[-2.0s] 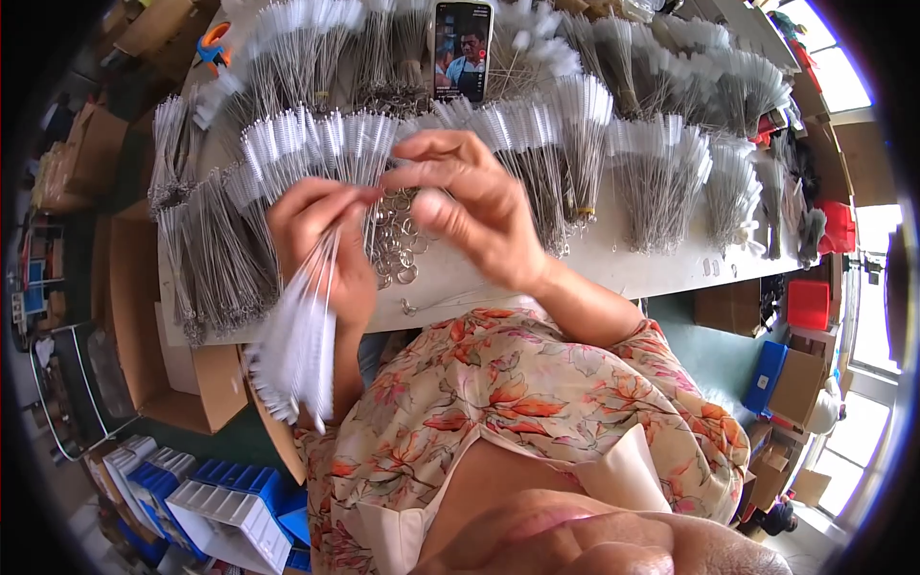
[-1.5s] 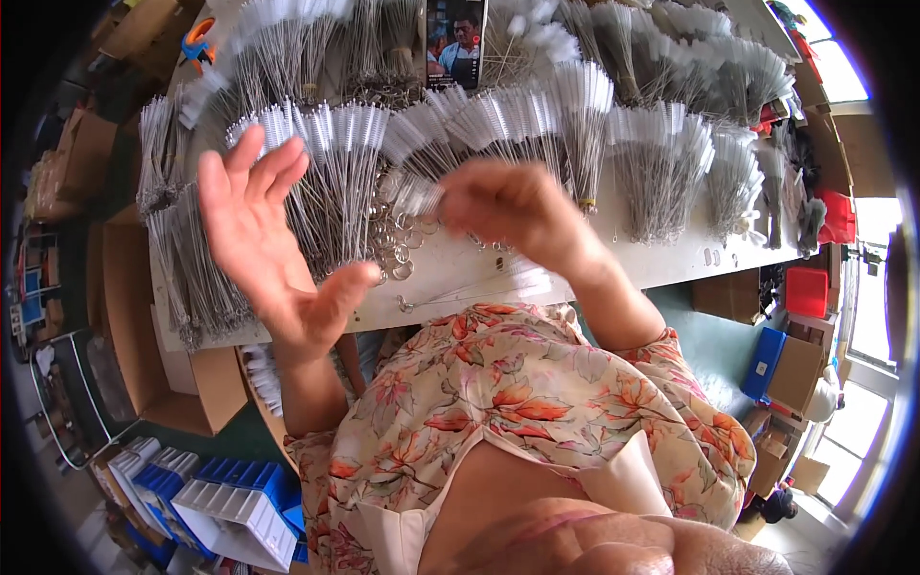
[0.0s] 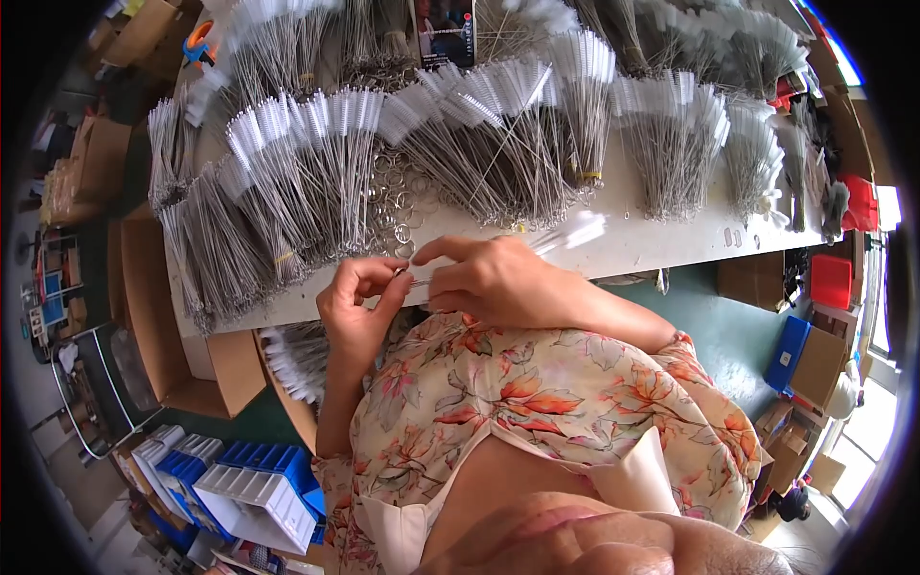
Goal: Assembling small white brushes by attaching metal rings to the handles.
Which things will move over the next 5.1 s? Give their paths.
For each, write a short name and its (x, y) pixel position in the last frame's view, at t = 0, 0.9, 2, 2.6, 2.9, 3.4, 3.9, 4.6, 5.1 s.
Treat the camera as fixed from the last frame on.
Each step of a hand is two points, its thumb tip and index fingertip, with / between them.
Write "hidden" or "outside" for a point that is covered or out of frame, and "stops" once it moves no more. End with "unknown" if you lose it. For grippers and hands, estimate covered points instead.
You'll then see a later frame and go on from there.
bunch of thin white brushes: (525, 250) (437, 246) (377, 229) (379, 232) (383, 219) (359, 211) (217, 348) (303, 368) hidden
metal ring with white brushes attached: (420, 282) (391, 256) (349, 196) (351, 199) (354, 188) (371, 121) (179, 282) (326, 364) hidden
left hand: (405, 274)/(395, 277) (365, 257)/(351, 213) (315, 190)/(315, 177) (307, 185)/(328, 180) (315, 173)/(339, 161) (325, 97)/(357, 80) (176, 293)/(179, 266) (348, 370)/(345, 367) (187, 301)/(194, 297)
right hand: (444, 299)/(445, 293) (429, 223)/(418, 233) (361, 199)/(361, 201) (381, 199)/(374, 201) (390, 196)/(379, 192) (378, 134)/(380, 112) (466, 186)/(453, 172) (523, 139)/(524, 137) (525, 166)/(522, 161)

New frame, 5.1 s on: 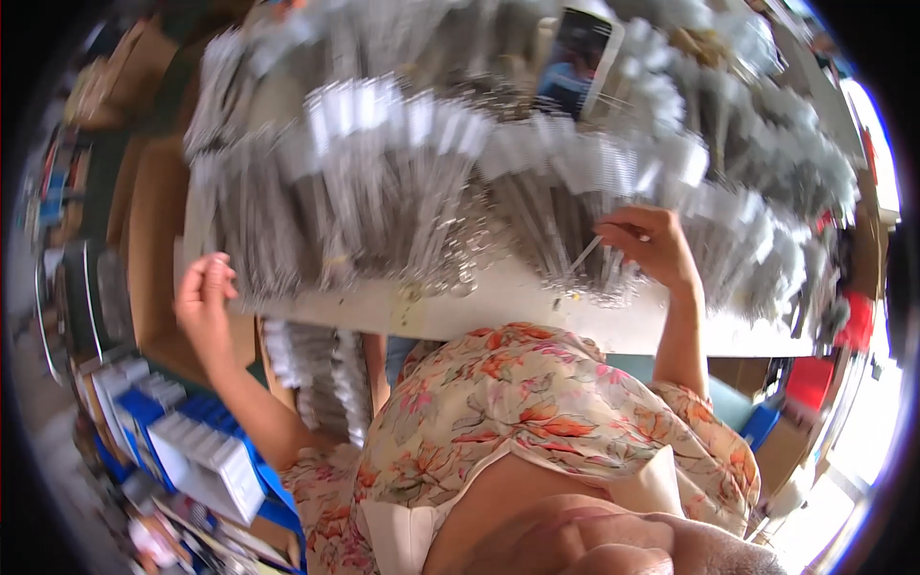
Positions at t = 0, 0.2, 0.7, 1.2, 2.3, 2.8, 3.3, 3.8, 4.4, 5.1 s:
bunch of wide white brushes: hidden hidden hidden hidden hidden outside (317, 32) (448, 87) (314, 308) (605, 318)
left hand: (216, 261)/(224, 258) (253, 69)/(261, 70) (273, 50)/(274, 56) outside/(446, 3) outside (278, 23)/(304, 25) (303, 103)/(333, 111) (521, 205)/(526, 167) (405, 216)/(389, 203) (575, 378)/(590, 220)
right hand: (606, 233)/(602, 225) (635, 225)/(629, 216) (628, 75)/(638, 89) (695, 35)/(686, 40) (749, 81)/(752, 86) (764, 157)/(769, 165) (797, 136)/(794, 144) (706, 156)/(657, 139) (507, 216)/(470, 219) (529, 314)/(524, 303)

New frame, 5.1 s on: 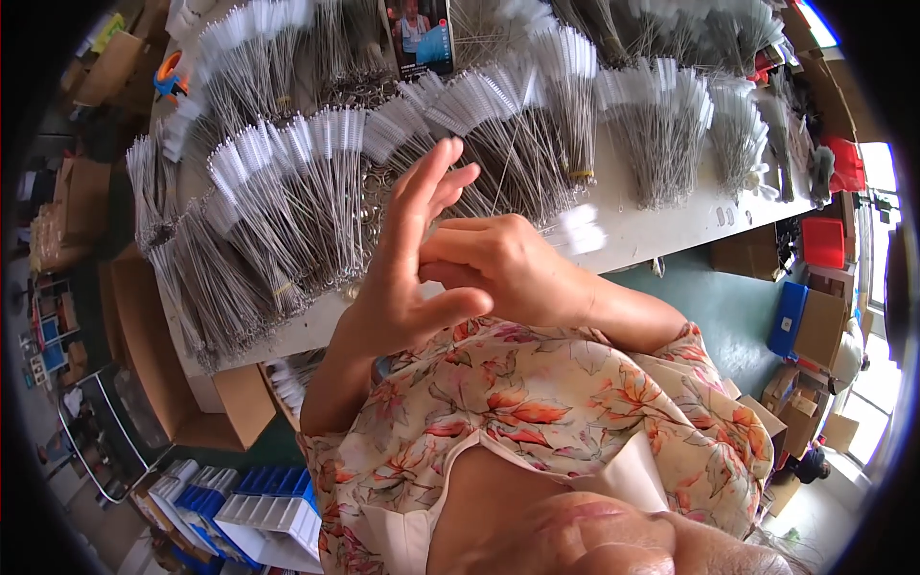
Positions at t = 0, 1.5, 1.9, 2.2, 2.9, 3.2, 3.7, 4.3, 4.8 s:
bunch of wide white brushes: (532, 247) (551, 239) (516, 238) (515, 235) (562, 208) (470, 201) (449, 226) (502, 259) (495, 262)
metal ring: hidden (438, 201) (445, 208) (448, 206) (440, 228) (427, 209) (422, 219) (416, 284) (410, 279)
left hand: (492, 318)/(447, 155) (431, 196)/(420, 195) (434, 204)/(431, 183) (435, 214)/(432, 185) (434, 236)/(439, 202) (423, 220)/(416, 184) (411, 221)/(414, 185) (336, 162)/(320, 168) (312, 175)/(310, 180)
right hand: (449, 273)/(439, 265) (505, 230)/(500, 230) (462, 238)/(458, 231) (464, 239)/(464, 233) (474, 267)/(457, 253) (459, 195)/(447, 206) (438, 226)/(435, 225) (436, 284)/(429, 276) (521, 126)/(533, 123)

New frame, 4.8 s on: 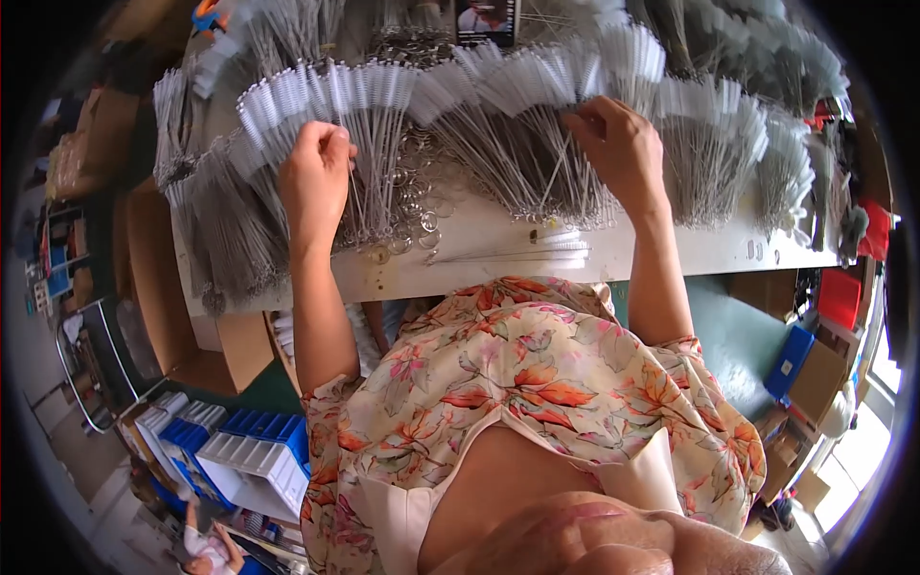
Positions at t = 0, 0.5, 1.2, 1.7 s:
few small white brushes: hidden hidden (184, 204) (121, 209)
left hand: (343, 132)/(340, 137) (216, 217)/(209, 221) (204, 231)/(201, 229) (149, 218)/(149, 215)
right hand: (575, 117)/(587, 117) (568, 90)/(579, 88) (738, 157)/(742, 162) (781, 144)/(776, 141)

